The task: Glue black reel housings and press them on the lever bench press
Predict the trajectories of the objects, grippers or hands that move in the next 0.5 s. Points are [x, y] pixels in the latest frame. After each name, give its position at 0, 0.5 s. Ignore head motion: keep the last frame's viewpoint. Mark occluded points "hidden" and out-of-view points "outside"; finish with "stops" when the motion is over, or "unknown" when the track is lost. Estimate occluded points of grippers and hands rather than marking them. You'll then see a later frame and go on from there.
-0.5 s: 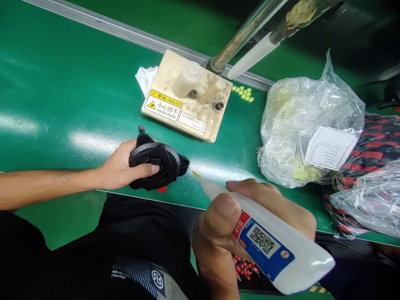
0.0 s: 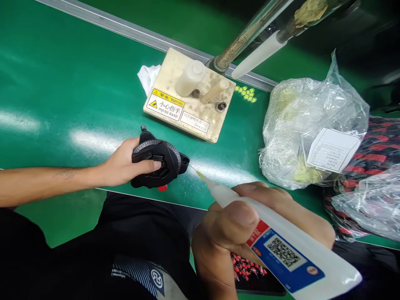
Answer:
white glue bottle with blue and red label: [261, 227] [254, 217]

